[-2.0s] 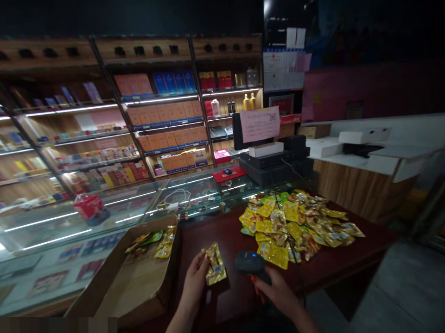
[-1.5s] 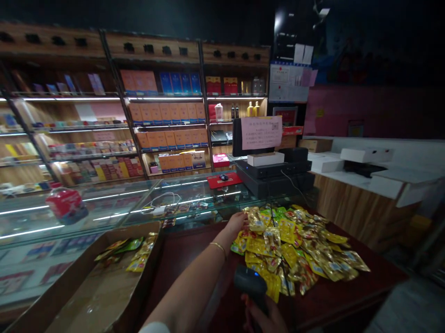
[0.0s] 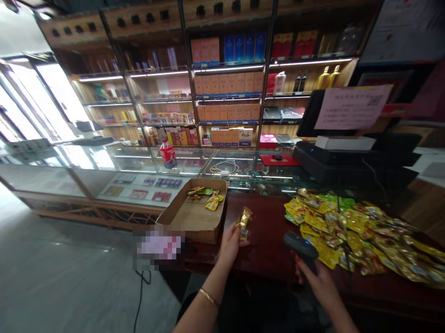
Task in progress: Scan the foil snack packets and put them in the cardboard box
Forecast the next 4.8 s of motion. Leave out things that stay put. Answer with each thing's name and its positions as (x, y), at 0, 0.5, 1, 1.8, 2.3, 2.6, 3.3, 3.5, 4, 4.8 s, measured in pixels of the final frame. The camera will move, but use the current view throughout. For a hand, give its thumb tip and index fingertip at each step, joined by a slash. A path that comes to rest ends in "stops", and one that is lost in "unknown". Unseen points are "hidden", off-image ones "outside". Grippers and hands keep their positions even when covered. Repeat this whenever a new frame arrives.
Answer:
black handheld barcode scanner: (301, 249) (295, 260) (288, 273) (290, 248) (296, 248) (295, 246) (296, 247) (293, 245) (287, 277) (296, 282)
gold foil snack packet: (244, 225) (240, 226) (239, 226) (306, 197) hidden hidden hidden hidden hidden hidden
gold and red foil snack packet: hidden hidden hidden hidden hidden hidden (222, 196) (245, 224) (244, 251) (243, 252)
left hand: (243, 225)/(242, 220) (235, 227)/(236, 224) (236, 227)/(236, 222) (304, 202)/(304, 199) (235, 189)/(239, 188) (218, 197)/(215, 194) (212, 200)/(218, 200) (234, 230)/(237, 224) (236, 243)/(242, 243) (233, 245)/(242, 244)

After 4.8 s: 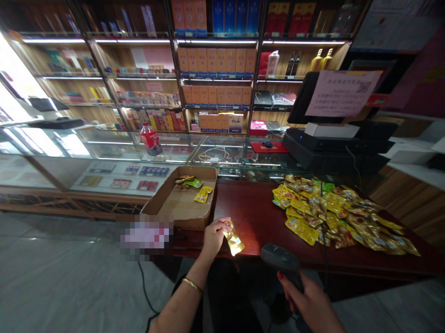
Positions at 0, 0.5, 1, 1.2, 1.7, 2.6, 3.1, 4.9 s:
black handheld barcode scanner: (281, 262) (272, 257) (270, 259) (269, 258) (269, 257) (271, 261) (288, 248) (286, 230)
yellow snack packet: (203, 194) (203, 194) (203, 194) (203, 194) (203, 194) (203, 194) (203, 194) (204, 184)
left hand: (222, 232)/(231, 231) (223, 232)/(231, 231) (222, 233)/(231, 231) (222, 233)/(231, 231) (223, 232)/(231, 231) (226, 233)/(233, 234) (226, 225)/(230, 224) (205, 182)/(201, 181)
right hand: (280, 274)/(284, 288) (271, 268)/(275, 283) (269, 268)/(274, 285) (267, 267)/(271, 281) (267, 266)/(272, 283) (269, 270)/(276, 289) (284, 255)/(281, 260) (286, 237)/(281, 240)

